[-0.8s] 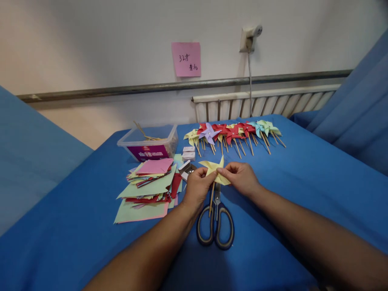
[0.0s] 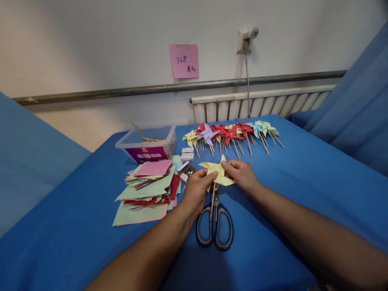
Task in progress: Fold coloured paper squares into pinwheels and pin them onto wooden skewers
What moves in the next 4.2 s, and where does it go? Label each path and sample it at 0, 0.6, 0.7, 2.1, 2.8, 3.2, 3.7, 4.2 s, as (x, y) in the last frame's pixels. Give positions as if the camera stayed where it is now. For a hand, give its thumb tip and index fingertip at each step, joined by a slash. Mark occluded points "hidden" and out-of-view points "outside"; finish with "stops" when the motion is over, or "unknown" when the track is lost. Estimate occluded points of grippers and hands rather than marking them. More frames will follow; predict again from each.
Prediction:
yellow paper pinwheel on skewer: (218, 173) (217, 173) (217, 173) (211, 172) stops
left hand: (219, 172)/(216, 174) (221, 172)/(216, 176) (221, 172)/(216, 176) (213, 171)/(209, 169) (212, 170)/(207, 170) (213, 170)/(209, 169) stops
right hand: (221, 163)/(227, 176) (223, 167)/(219, 157) (222, 169)/(216, 161) (213, 181)/(216, 169) (214, 180)/(216, 176) (215, 176)/(215, 176) (213, 177)/(213, 177) (215, 174)/(219, 173)

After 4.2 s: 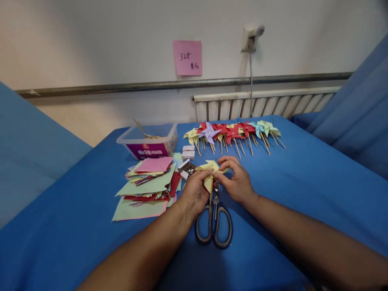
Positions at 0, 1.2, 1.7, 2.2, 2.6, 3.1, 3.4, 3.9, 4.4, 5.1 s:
yellow paper pinwheel on skewer: (212, 171) (210, 169) (209, 169) (209, 169) (209, 169) (209, 168) (208, 168) (210, 168) (219, 166) (218, 169)
right hand: (216, 173)/(220, 172) (218, 173)/(219, 168) (221, 165)/(223, 167) (218, 170)/(221, 172) (221, 168)/(221, 169) (220, 169)/(223, 171) (218, 169)/(222, 171) (219, 167)/(221, 169) stops

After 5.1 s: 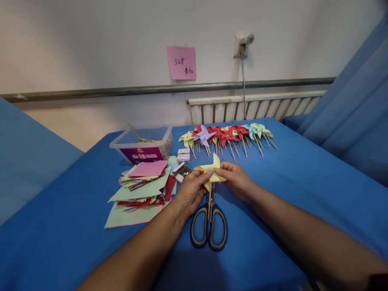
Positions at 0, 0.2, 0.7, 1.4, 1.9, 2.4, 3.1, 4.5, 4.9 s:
yellow paper pinwheel on skewer: (213, 172) (205, 168) (202, 166) (201, 166) (203, 164) (204, 163) (191, 159) (190, 136) (189, 137)
left hand: (213, 172)/(211, 171) (206, 169)/(205, 167) (203, 167)/(200, 168) (203, 166)/(201, 164) (204, 167)/(201, 168) (204, 166)/(202, 167) (193, 161)/(189, 161) (194, 171)/(192, 168) (197, 172)/(195, 169)
right hand: (215, 169)/(216, 172) (216, 166)/(216, 171) (209, 176)/(213, 177) (204, 185)/(210, 185) (203, 187)/(208, 186) (201, 188)/(207, 187) (197, 193)/(203, 192) (194, 157)/(196, 161) (195, 158)/(197, 160)

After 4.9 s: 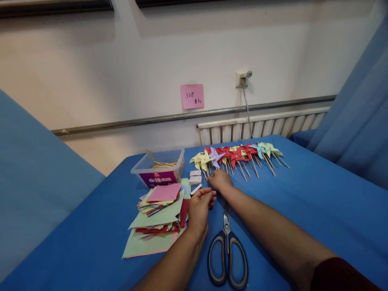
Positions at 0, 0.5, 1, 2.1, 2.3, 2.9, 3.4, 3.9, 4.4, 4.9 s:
pink paper square: (164, 192) (164, 192) (164, 192) (164, 192) (164, 192) (164, 192) (164, 192) (164, 192) (164, 192) (169, 185)
left hand: (213, 194)/(210, 191) (214, 194)/(212, 191) (215, 194)/(213, 190) (229, 208)/(232, 206) (227, 206)/(231, 205) (220, 201)/(226, 198) (164, 169)/(165, 166) (180, 173)/(179, 174) (174, 192)/(172, 197) (170, 190)/(165, 198)
right hand: (209, 178)/(211, 180) (210, 179)/(212, 180) (211, 177)/(213, 178) (223, 191)/(224, 196) (220, 190)/(222, 194) (219, 195)/(221, 197) (218, 198)/(219, 200) (218, 197)/(220, 198) (219, 199)/(220, 200) (219, 201)/(220, 201)

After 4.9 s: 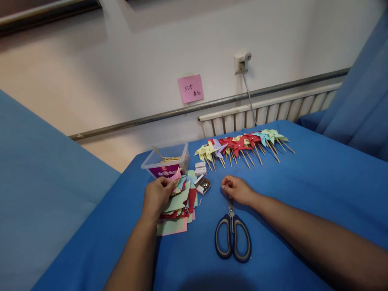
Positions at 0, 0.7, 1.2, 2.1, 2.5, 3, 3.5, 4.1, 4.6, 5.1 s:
pink paper square: (174, 177) (172, 184) (169, 178) (180, 184) (178, 182) (182, 173) (228, 174) (220, 176) (219, 180) (213, 179)
pale yellow paper square: hidden (181, 183) (176, 180) (186, 188) (182, 189) (186, 184) (188, 178) stops
left hand: (176, 181)/(173, 188) (172, 178)/(165, 191) (164, 174)/(164, 182) (183, 185)/(177, 187) (172, 189)/(174, 188) (177, 179)/(179, 172) (220, 179)/(219, 167) (216, 178)/(215, 178) (217, 178)/(217, 173) (212, 176)/(211, 171)
right hand: (222, 188)/(223, 188) (222, 188)/(223, 189) (222, 188)/(223, 189) (222, 188)/(223, 189) (222, 189)/(223, 189) (222, 180)/(222, 187) (231, 171)/(228, 166) (228, 174)/(232, 181) (225, 176)/(229, 180) (227, 191)/(217, 184)

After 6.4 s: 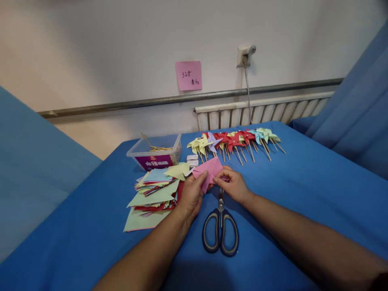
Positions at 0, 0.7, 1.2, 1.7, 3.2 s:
left hand: (209, 172)/(209, 169) (217, 177)/(214, 170) (216, 177)/(214, 172) (214, 176)/(211, 171) (215, 179)/(214, 179)
right hand: (214, 179)/(216, 182) (215, 178)/(217, 183) (214, 179)/(218, 183) (215, 177)/(218, 179) (219, 176)/(221, 166)

